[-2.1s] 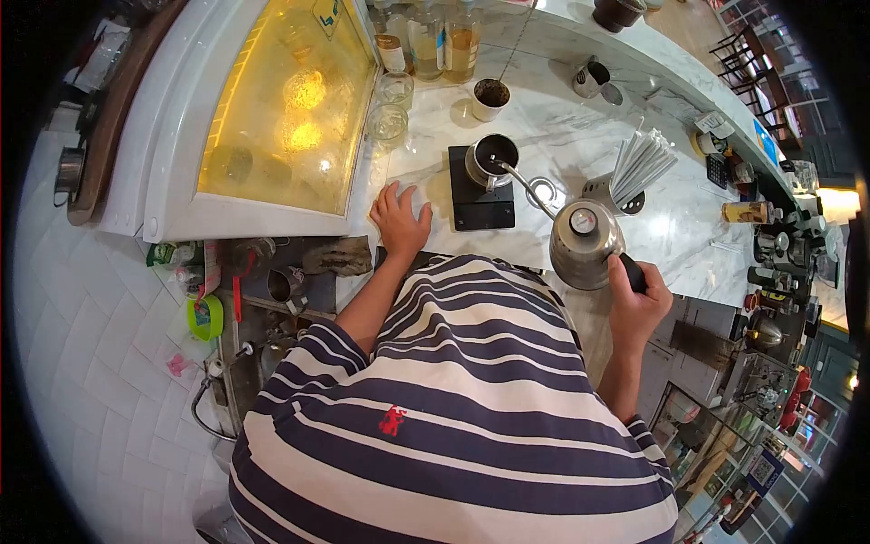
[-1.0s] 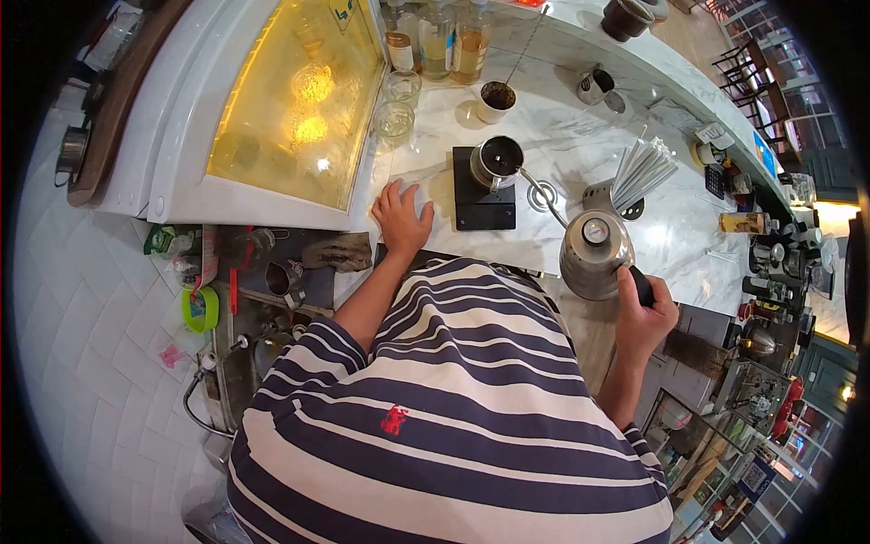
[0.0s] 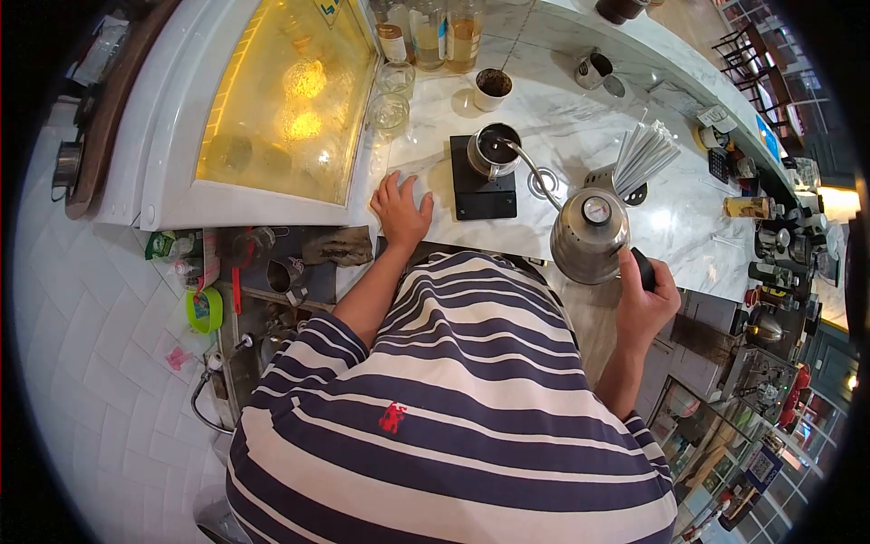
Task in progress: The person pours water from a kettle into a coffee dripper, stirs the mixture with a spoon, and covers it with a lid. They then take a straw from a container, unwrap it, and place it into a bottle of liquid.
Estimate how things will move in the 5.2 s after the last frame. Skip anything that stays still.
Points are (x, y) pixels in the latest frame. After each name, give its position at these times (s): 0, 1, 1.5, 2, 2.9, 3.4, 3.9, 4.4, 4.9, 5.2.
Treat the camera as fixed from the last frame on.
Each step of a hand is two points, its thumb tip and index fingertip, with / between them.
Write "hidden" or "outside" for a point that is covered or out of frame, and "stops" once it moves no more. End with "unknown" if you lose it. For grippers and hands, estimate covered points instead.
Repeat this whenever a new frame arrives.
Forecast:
steel gooseneck kettle: (590, 237) (579, 194) (576, 141) (563, 123) stops
long metal bar spoon: (515, 44) (515, 44) (515, 44) (515, 44) (515, 44) (515, 39) (563, 76) (591, 165) (568, 173) (565, 173)
left hand: (429, 196)/(413, 177) (428, 196)/(413, 177) (429, 196)/(415, 176) (429, 195)/(414, 175) (442, 142)/(434, 128) (495, 102)/(476, 68) (460, 153)/(442, 123) (431, 194)/(418, 173) stops
right hand: (625, 252)/(631, 264) (626, 218)/(619, 230) (605, 156)/(597, 167) (583, 134)/(575, 141) (571, 83)/(585, 75) (506, 32)/(509, 43) (602, 64)/(585, 69) (612, 159)/(593, 158) (568, 165)/(562, 164) (567, 168)/(558, 164)

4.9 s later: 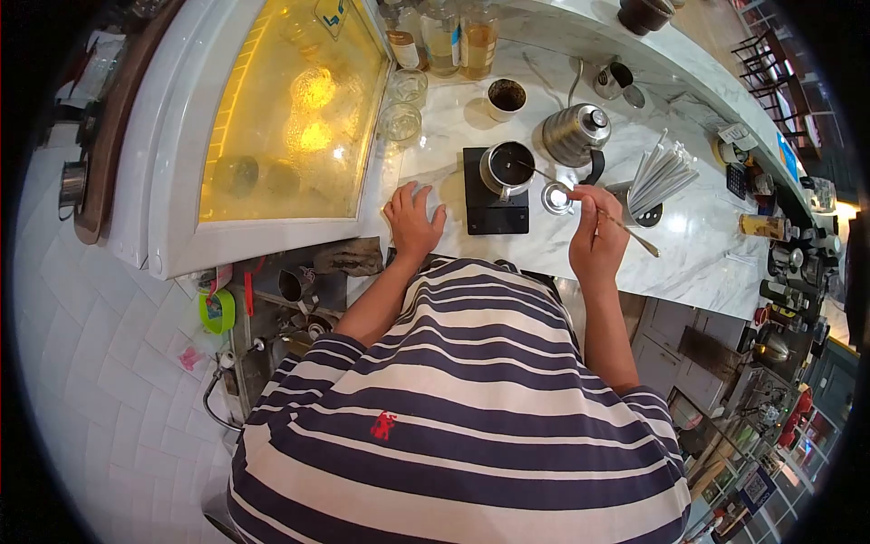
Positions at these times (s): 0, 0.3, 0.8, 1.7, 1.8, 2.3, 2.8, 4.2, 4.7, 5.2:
long metal bar spoon: (582, 199) (579, 198) (574, 205) (580, 199) (579, 205) (567, 204) (568, 193) (560, 201) (561, 193) (572, 200)
right hand: (582, 196)/(575, 193) (580, 199)/(571, 194) (572, 204)/(565, 199) (576, 200)/(569, 197) (576, 206)/(570, 203) (559, 202)/(554, 199) (558, 194)/(555, 191) (549, 200)/(547, 197) (550, 195)/(545, 190) (563, 201)/(559, 197)

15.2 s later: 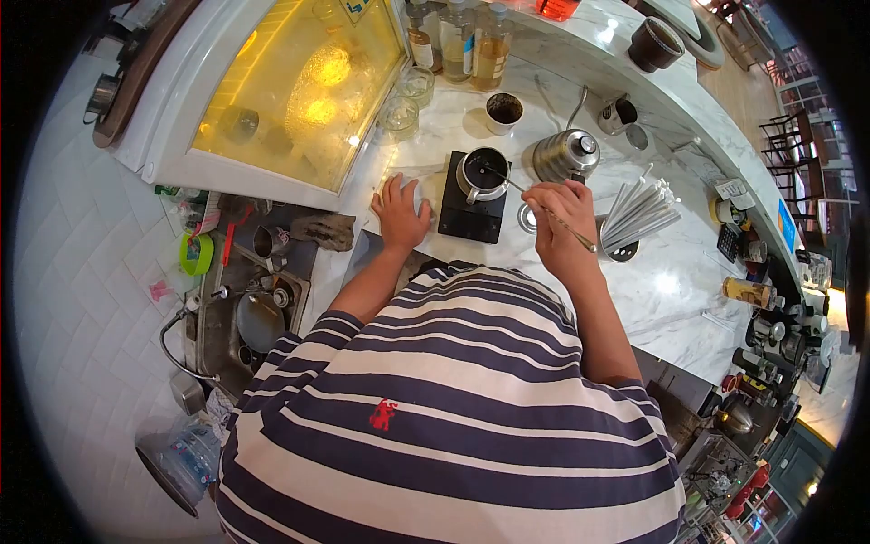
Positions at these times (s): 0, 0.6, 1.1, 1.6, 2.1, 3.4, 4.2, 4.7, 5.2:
long metal bar spoon: (537, 203) (585, 200) (594, 148) (542, 68) (579, 87) (668, 135) hidden hidden hidden
right hand: (533, 202)/(530, 196) (593, 195)/(577, 192) (610, 147)/(592, 144) (547, 59)/(532, 66) (589, 77)/(578, 84) (658, 128)/(656, 126) (656, 161)/(658, 152) (595, 218)/(603, 204) (514, 250)/(529, 224)

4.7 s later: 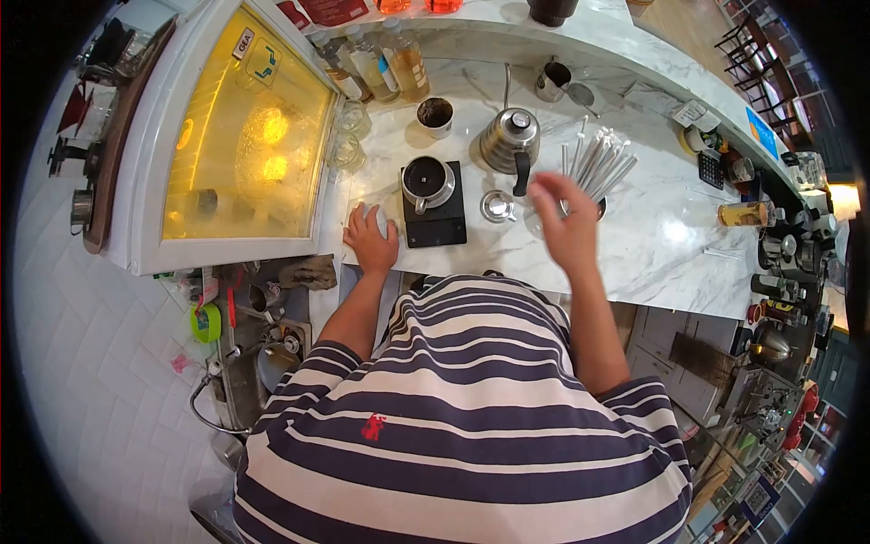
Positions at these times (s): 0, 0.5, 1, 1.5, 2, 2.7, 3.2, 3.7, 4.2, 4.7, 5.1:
round steel dripper lid: (496, 207) (495, 220) (491, 270) (435, 178) (423, 179) stops
steel holder with wrapped straws: (586, 196) (586, 196) (586, 196) (586, 196) (586, 196) (586, 196) (575, 208) (651, 276) (695, 274) (710, 249) (720, 250)
right hand: (530, 190)/(537, 174) (485, 244)/(491, 215) (494, 289)/(490, 269) (446, 197)/(432, 180) (440, 207)/(421, 175) (458, 207)/(451, 177) (570, 228)/(581, 223) (640, 289)/(649, 286) (684, 284)/(689, 281) (702, 257)/(711, 245) (731, 264)/(734, 257)

